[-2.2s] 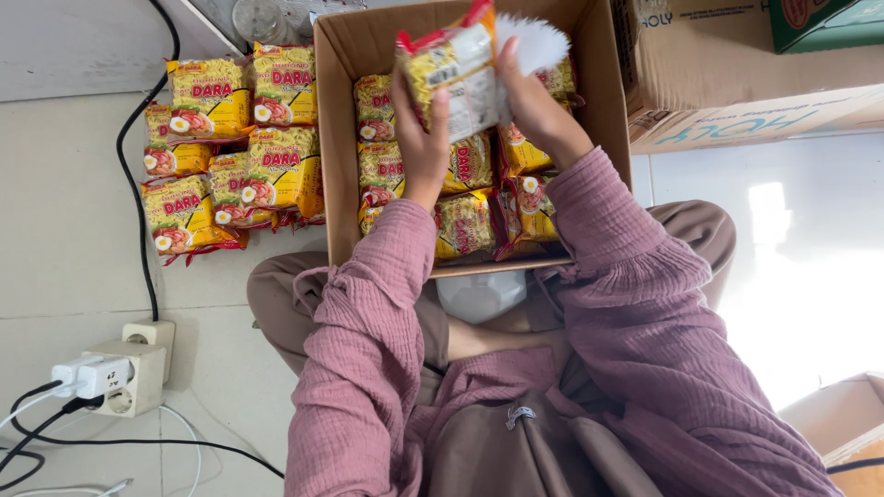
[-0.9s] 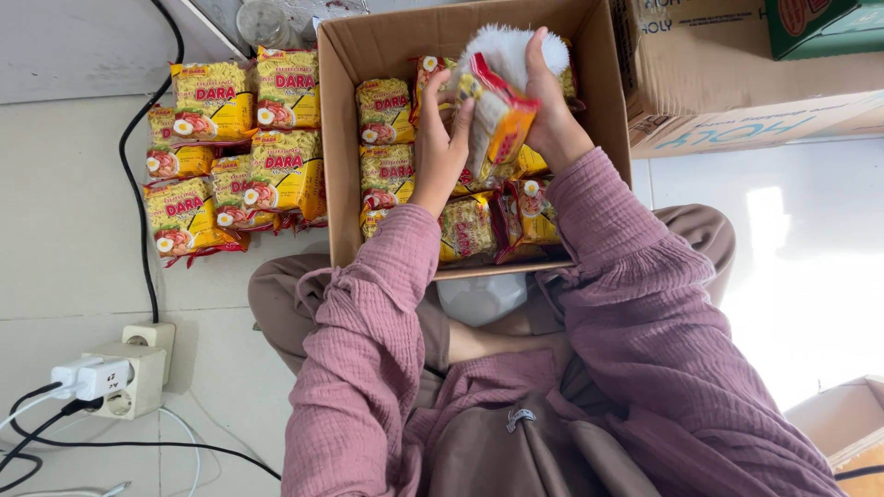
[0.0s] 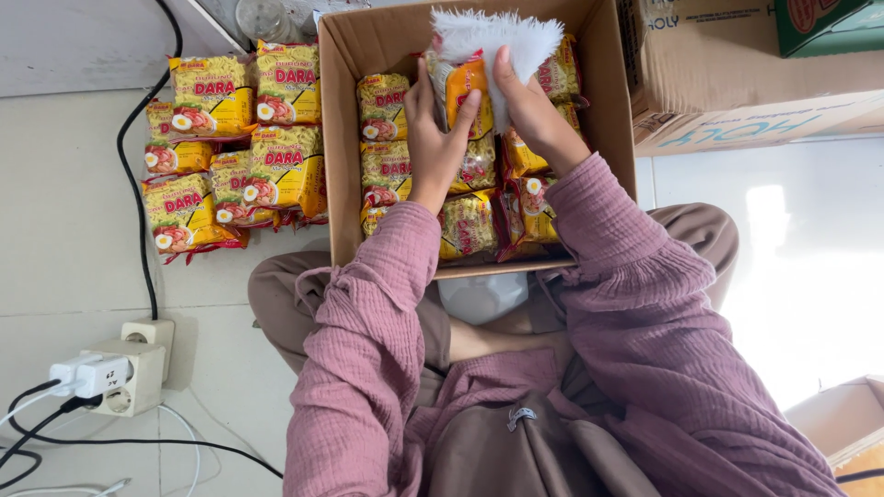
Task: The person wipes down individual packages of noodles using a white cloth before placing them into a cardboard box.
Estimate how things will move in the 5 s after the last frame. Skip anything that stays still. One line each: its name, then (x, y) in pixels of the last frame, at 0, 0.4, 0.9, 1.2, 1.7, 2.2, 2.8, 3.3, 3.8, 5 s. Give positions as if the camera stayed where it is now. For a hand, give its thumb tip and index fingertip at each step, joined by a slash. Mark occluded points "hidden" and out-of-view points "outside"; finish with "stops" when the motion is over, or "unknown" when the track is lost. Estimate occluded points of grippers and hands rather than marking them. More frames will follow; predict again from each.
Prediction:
yellow noodle packet: (461, 91) (512, 116) (471, 94) (474, 94) (454, 83) (456, 88) (417, 83) (427, 89) (464, 103) (423, 81)
fluffy white cloth: (500, 41) (535, 37) (512, 37) (522, 34) (497, 42) (493, 41) (467, 59) (496, 55) (518, 32) (487, 54)
left hand: (473, 96)/(419, 59) (516, 145)/(494, 72) (473, 104)/(447, 59) (478, 106)/(451, 57) (465, 98)/(415, 61) (457, 99)/(425, 67) (397, 91)/(386, 66) (377, 98)/(404, 70) (417, 86)/(444, 72) (384, 97)/(410, 71)
right hand: (500, 50)/(500, 109) (549, 23)/(523, 63) (487, 47)/(486, 80) (491, 50)/(495, 73) (478, 68)/(465, 56) (477, 67)/(463, 49) (461, 97)/(439, 83) (476, 68)/(460, 75) (507, 41)/(488, 31) (466, 78)/(452, 69)

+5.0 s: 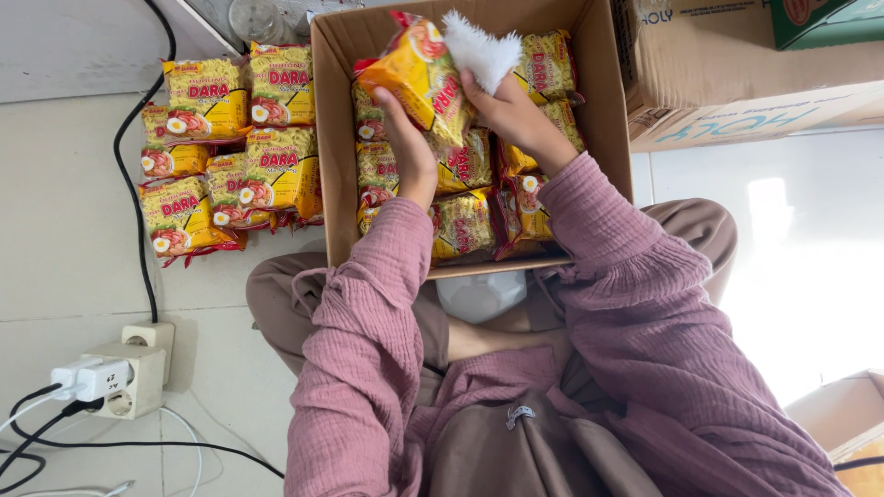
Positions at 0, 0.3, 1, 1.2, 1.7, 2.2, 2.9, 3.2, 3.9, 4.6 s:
yellow noodle packet: (418, 79) (379, 75) (452, 76) (453, 77) (468, 84) (483, 98) (430, 80) (449, 80) (447, 86) (447, 88)
fluffy white cloth: (482, 50) (448, 68) (497, 48) (503, 45) (507, 48) (509, 42) (483, 52) (505, 34) (498, 47) (507, 46)
left hand: (379, 96)/(405, 69) (357, 102)/(350, 82) (474, 115)/(415, 58) (475, 112)/(416, 59) (492, 131)/(429, 54) (499, 155)/(446, 59) (432, 117)/(420, 68) (447, 107)/(408, 52) (441, 108)/(419, 67) (442, 120)/(430, 65)
right hand: (461, 75)/(448, 65) (447, 102)/(436, 68) (458, 71)/(447, 79) (460, 71)/(455, 70) (461, 92)/(454, 87) (475, 68)/(486, 87) (466, 62)/(441, 93) (491, 45)/(473, 53) (466, 61)/(463, 66) (475, 54)/(487, 79)

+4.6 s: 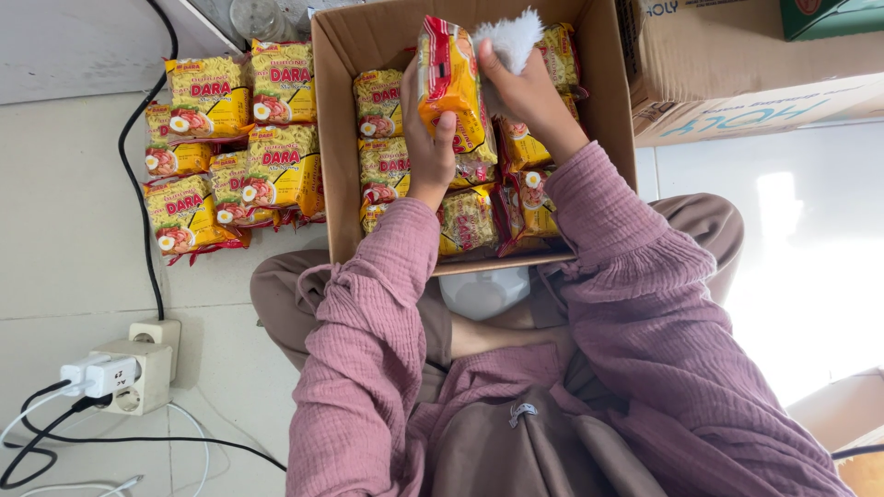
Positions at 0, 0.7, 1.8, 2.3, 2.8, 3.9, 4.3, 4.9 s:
yellow noodle packet: (450, 81) (467, 81) (411, 77) (463, 94) (423, 97) (447, 87) (417, 79) (440, 63)
fluffy white cloth: (511, 39) (505, 44) (470, 63) (480, 38) (445, 63) (474, 51) (462, 60) (474, 43)
left hand: (445, 114)/(433, 59) (500, 130)/(422, 55) (431, 87)/(372, 72) (470, 99)/(435, 72) (408, 85)/(396, 94) (443, 100)/(423, 65) (411, 79)/(391, 71) (412, 49)/(417, 47)
right hand: (478, 47)/(491, 72) (463, 88)/(467, 96) (473, 59)/(419, 82) (498, 37)/(439, 56) (473, 68)/(437, 92) (475, 59)/(431, 88) (488, 61)/(430, 66) (499, 42)/(457, 48)

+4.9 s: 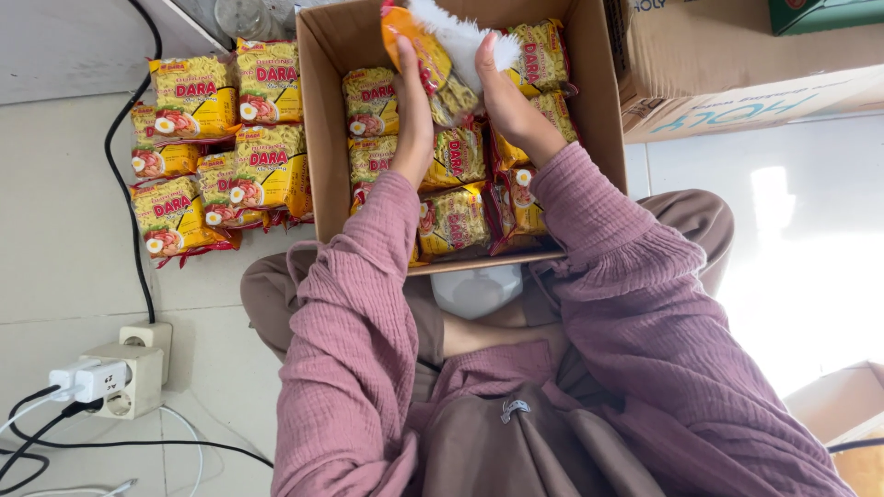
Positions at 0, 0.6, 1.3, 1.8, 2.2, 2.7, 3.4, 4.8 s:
yellow noodle packet: (430, 62) (429, 78) (399, 82) (398, 66) (374, 54) (435, 63) (364, 76) (368, 82)
fluffy white cloth: (463, 41) (448, 49) (426, 67) (445, 55) (443, 65) (483, 40) (435, 69) (439, 80)
left hand: (401, 48)/(407, 47) (397, 58)/(453, 62) (360, 62)/(425, 51) (364, 64)/(364, 43) (374, 52)/(342, 65) (449, 80)/(400, 40) (330, 82)/(342, 57) (332, 92)/(387, 62)
right hand: (487, 40)/(447, 47) (474, 63)/(438, 126) (444, 96)/(422, 70) (458, 70)/(466, 125) (422, 108)/(418, 62) (475, 41)/(429, 85) (454, 84)/(464, 124) (424, 111)/(414, 99)

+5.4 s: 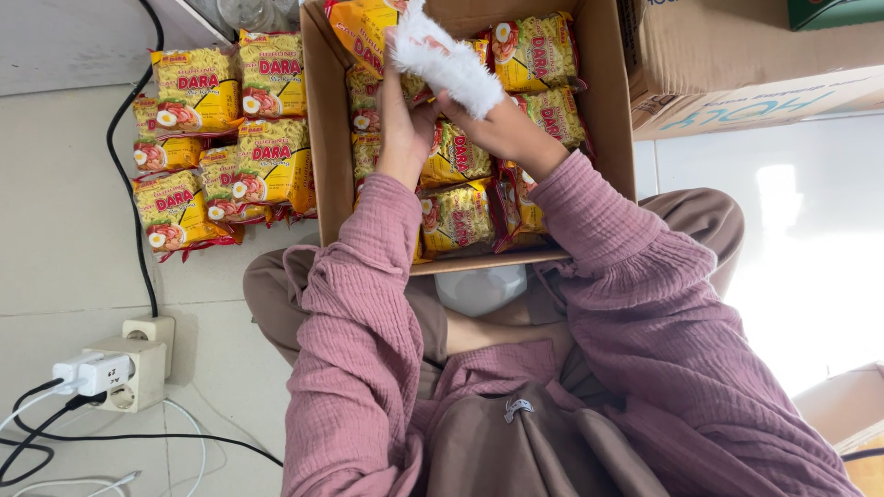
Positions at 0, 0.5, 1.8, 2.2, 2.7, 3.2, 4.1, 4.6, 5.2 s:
yellow noodle packet: (370, 37) (425, 47) (448, 60) (460, 72) (465, 60) (398, 34) (402, 52) (475, 60) (472, 64)
fluffy white cloth: (445, 61) (543, 31) (502, 36) (494, 37) (501, 32) (457, 55) (464, 52) (529, 38) (525, 42)
left hand: (386, 45)/(413, 37) (428, 55)/(432, 44) (430, 61)/(467, 43) (442, 56)/(483, 47) (461, 59)/(441, 17) (399, 59)/(383, 30) (376, 68)/(361, 37) (479, 86)/(430, 19) (464, 90)/(436, 20)
right hand: (437, 99)/(423, 53) (553, 4)/outside (477, 47)/(470, 10) (488, 54)/(455, 31) (486, 41)/(470, 9) (469, 78)/(458, 99) (464, 82)/(473, 117) (527, 18)/(447, 34) (513, 21)/(438, 34)

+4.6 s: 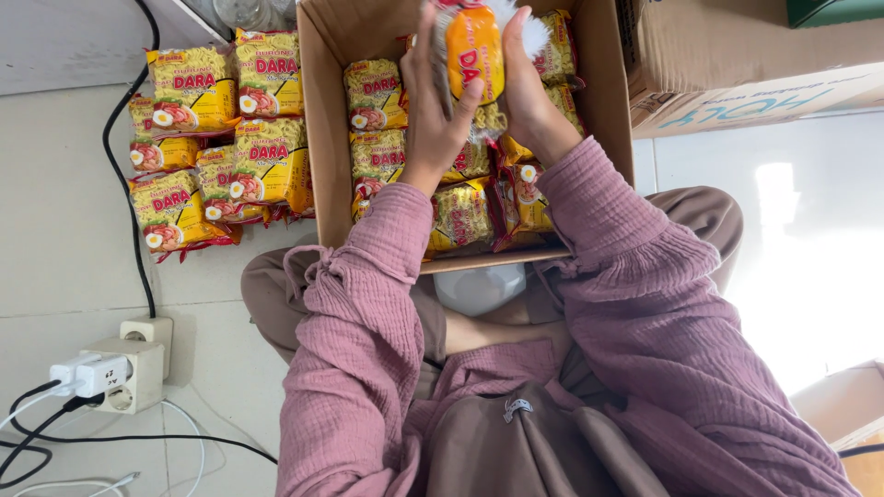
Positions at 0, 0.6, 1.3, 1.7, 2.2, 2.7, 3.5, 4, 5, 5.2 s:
yellow noodle packet: (471, 55) (468, 59) (472, 55) (468, 54) (479, 56) (424, 39) (440, 40) (435, 36) (440, 38) (417, 34)
fluffy white cloth: (525, 33) (521, 38) (528, 33) (525, 27) (535, 17) (482, 37) (553, 9) (527, 14) (525, 24) (499, 26)
left hand: (475, 82)/(425, 14) (460, 85)/(432, 15) (483, 75)/(437, 17) (482, 78)/(432, 18) (487, 84)/(444, 15) (408, 57)/(377, 12) (456, 61)/(426, 37) (453, 59)/(422, 35) (460, 64)/(418, 35) (432, 53)/(395, 27)
right hand: (522, 13)/(442, 29) (508, 16)/(434, 29) (539, 1)/(483, 1) (530, 3)/(465, 12) (526, 1)/(459, 11) (468, 43)/(440, 54) (510, 7)/(527, 8) (499, 15)/outside (511, 17)/(461, 14) (477, 38)/(475, 97)

